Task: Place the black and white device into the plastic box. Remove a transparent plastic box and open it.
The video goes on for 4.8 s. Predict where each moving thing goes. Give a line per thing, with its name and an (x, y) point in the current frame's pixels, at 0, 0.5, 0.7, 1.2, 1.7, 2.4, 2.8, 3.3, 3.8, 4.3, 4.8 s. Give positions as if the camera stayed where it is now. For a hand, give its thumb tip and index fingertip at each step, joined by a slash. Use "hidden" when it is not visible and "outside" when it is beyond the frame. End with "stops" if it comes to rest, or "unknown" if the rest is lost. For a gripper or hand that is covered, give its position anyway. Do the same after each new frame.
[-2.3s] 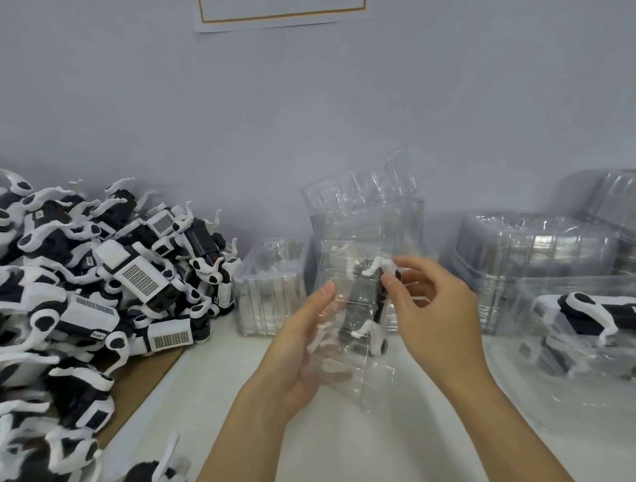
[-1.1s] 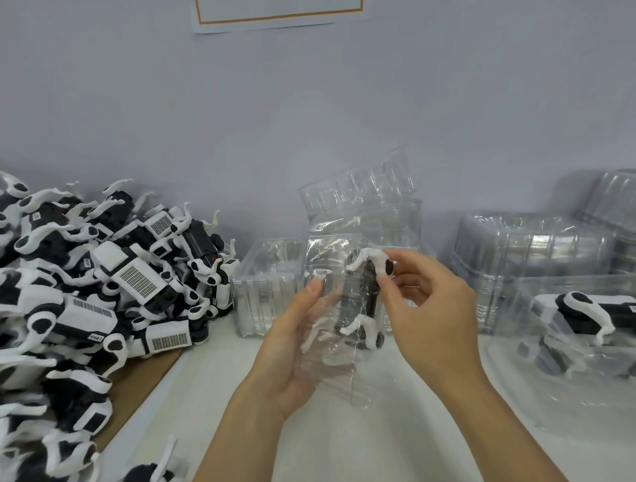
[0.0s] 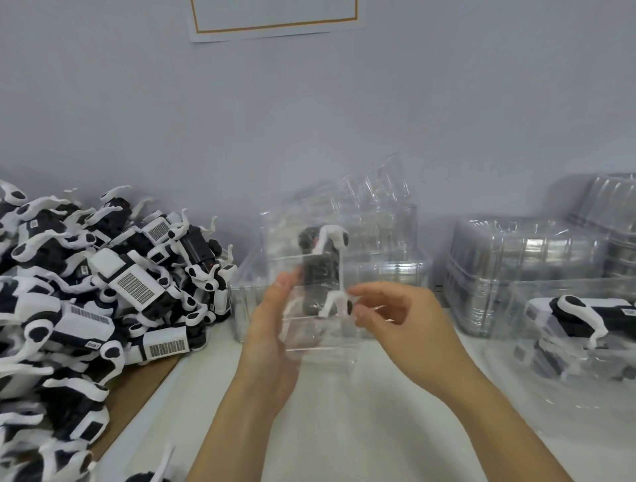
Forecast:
black and white robot dog: (324, 271) (369, 337) (373, 352) (379, 325) (419, 267) (579, 257) (571, 268) (566, 266) (579, 260) (584, 260) (578, 259)
clear plastic box: (313, 288) (383, 355) (384, 370) (387, 351) (428, 291) (583, 280) (583, 287) (585, 287) (599, 284) (598, 279) (576, 276)
left hand: (301, 276)/(324, 270) (391, 387)/(365, 332) (405, 394)/(375, 330) (354, 311)/(359, 330) (402, 257)/(420, 274) (546, 226)/(549, 249) (543, 238)/(532, 258) outside/(546, 265) (603, 332)/(567, 271) (619, 341)/(553, 272) (421, 240)/(392, 201)
right hand: (355, 308)/(346, 291) (420, 283)/(410, 301) (392, 327)/(407, 306) (416, 299)/(418, 270) (597, 189)/(598, 157) outside outside outside outside outside (573, 251)/(560, 203)

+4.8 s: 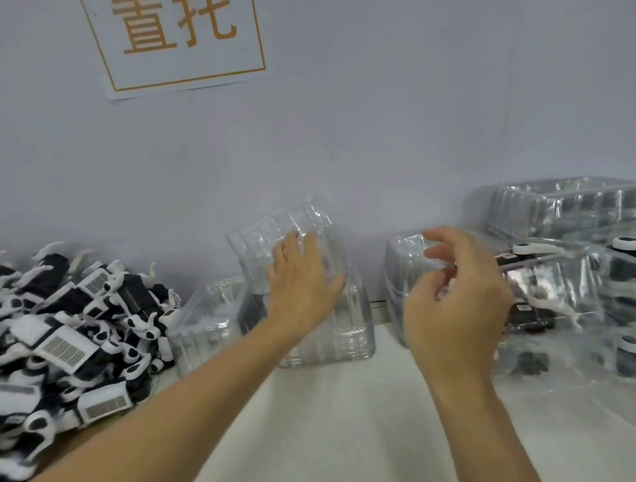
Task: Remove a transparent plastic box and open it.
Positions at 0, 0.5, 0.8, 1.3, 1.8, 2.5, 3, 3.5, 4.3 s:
clear plastic box: (281, 229) (283, 220) (288, 171) (278, 274) (266, 321) (299, 386) (290, 409) (292, 406) (271, 420)
black and white robot dog: hidden hidden hidden hidden hidden outside outside outside (101, 462)
left hand: (341, 268)/(313, 234) (272, 205)/(282, 218) (277, 196)/(294, 202) (271, 305)/(278, 299) (224, 371)/(217, 351) (240, 375)/(234, 392) (221, 395)/(203, 403) (159, 434)/(142, 466) (66, 345)/(74, 385)
right hand: (443, 274)/(426, 233) (316, 342)/(288, 330) (323, 342)/(294, 326) (333, 324)/(318, 305) (294, 342)/(317, 311) (336, 374)/(352, 336) (341, 375)/(342, 343) (337, 375)/(337, 346) (297, 367)/(291, 336)

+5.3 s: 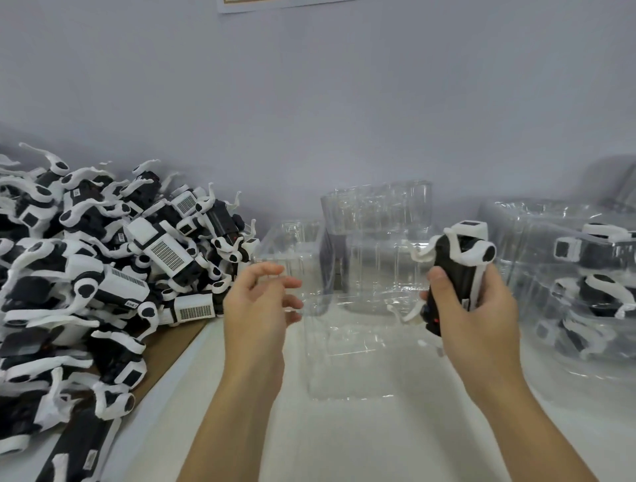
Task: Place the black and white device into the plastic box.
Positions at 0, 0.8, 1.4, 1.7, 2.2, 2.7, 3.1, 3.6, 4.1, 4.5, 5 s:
clear plastic box: (366, 348) (393, 363) (394, 367) (394, 368) (379, 369) (379, 371) (375, 368) stops
black and white robot dog: (456, 278) (431, 261) (390, 323) (387, 323) (373, 326) (373, 326) (371, 327) stops
left hand: (278, 288)/(289, 275) (357, 322)/(337, 286) (341, 317)/(350, 295) (342, 317)/(350, 294) (336, 303)/(341, 307) (339, 299)/(344, 305) (341, 301)/(339, 305) (335, 309)/(337, 309) (335, 299)/(338, 307) (335, 302)/(339, 307) (333, 306)/(338, 309)
right hand: (438, 269)/(444, 273) (412, 278)/(419, 250) (393, 338)/(380, 312) (390, 335)/(376, 314) (373, 340)/(358, 323) (379, 344)/(361, 325) (376, 345)/(356, 322) (374, 346)/(359, 330) (374, 335)/(359, 320) (372, 329)/(355, 314) (374, 332)/(359, 324)

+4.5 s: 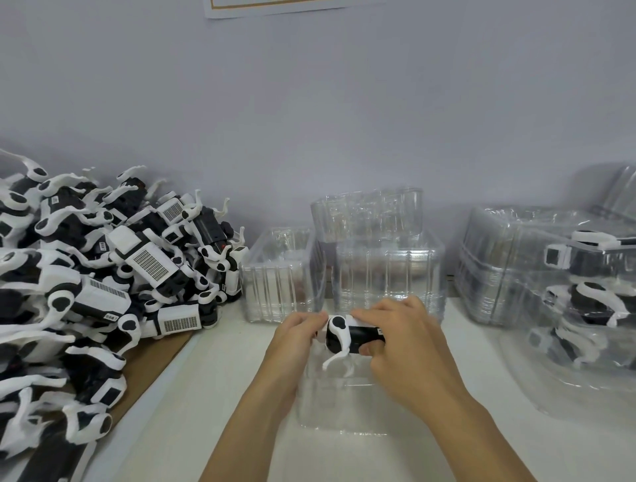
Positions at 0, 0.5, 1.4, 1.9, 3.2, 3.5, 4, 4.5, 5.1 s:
black and white robot dog: (359, 337) (357, 340) (357, 352) (356, 353) (369, 351) stops
left hand: (325, 312)/(330, 317) (323, 316)/(329, 319) (320, 339)/(325, 315) (318, 340)/(323, 317) (330, 323)/(320, 314) (333, 321)/(322, 314) (327, 311)/(322, 312) (315, 307)/(321, 314) (304, 306)/(310, 314)
right hand: (363, 340)/(346, 325) (365, 343)/(349, 335) (365, 354)/(348, 332) (331, 343)/(331, 350) (400, 352)/(401, 335) (401, 344)/(398, 328) (384, 324)/(382, 312) (344, 335)/(326, 327) (378, 338)/(351, 319)

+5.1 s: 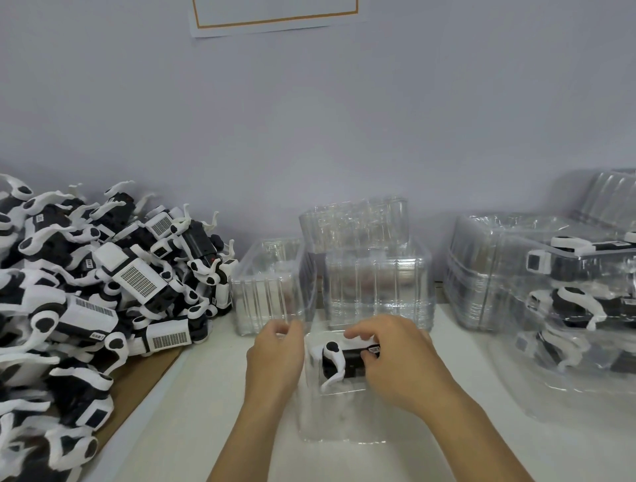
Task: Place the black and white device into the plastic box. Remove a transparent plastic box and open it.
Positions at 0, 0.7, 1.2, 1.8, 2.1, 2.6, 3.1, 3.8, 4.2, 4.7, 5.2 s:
clear plastic box: (362, 388) (459, 382) (461, 380) (526, 377) (562, 379) (596, 379) (576, 378) stops
black and white robot dog: (356, 361) (458, 352) (453, 353) (518, 348) (557, 350) (594, 351) (577, 353) stops
clear plastic box: hidden hidden hidden hidden hidden hidden (357, 219) (355, 221) (336, 186) (304, 185) (370, 232)
nested clear plastic boxes: (355, 226) (355, 226) (355, 226) (355, 226) (355, 226) (355, 226) (355, 226) (353, 226) (336, 191) (304, 189) (372, 240)
stack of boxed robot dogs: (578, 331) (578, 331) (578, 331) outside outside hidden hidden hidden hidden hidden hidden
left hand: (294, 318)/(300, 326) (354, 328)/(375, 347) (314, 340)/(332, 347) (316, 344)/(323, 348) (316, 345)/(323, 349) (315, 343)/(321, 347) (363, 245)/(363, 229) (350, 208)/(364, 217) (319, 156)/(323, 163) (290, 148)/(292, 153) (383, 241)/(393, 238)
right hand: (368, 348)/(341, 330) (359, 300)/(347, 287) (321, 327)/(319, 298) (396, 318)/(392, 305) (440, 317)/(434, 332) (479, 315)/(466, 325) (394, 335)/(383, 332) (389, 334)/(374, 332) (387, 334)/(374, 335) (385, 335)/(372, 330) (397, 282)/(414, 261)

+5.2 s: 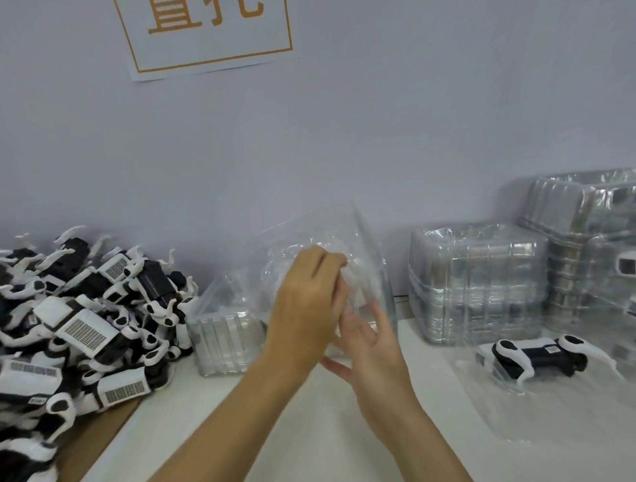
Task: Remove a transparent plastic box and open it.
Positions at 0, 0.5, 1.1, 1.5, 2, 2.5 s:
clear plastic box: (313, 263) (323, 272) (159, 249) (105, 294) (174, 301) (286, 298)
nested clear plastic boxes: (318, 270) (328, 278) (338, 286) (339, 280) (296, 254) (296, 254)
left hand: (328, 271)/(337, 266) (330, 295)/(335, 294) (126, 260)/(113, 265) (76, 318)/(54, 322) (138, 299)/(127, 304) (205, 305)/(210, 313)
right hand: (339, 314)/(364, 285) (352, 303)/(384, 279) (373, 300)/(391, 287) (375, 291)/(373, 311) (336, 312)/(339, 295) (326, 335)/(342, 293)

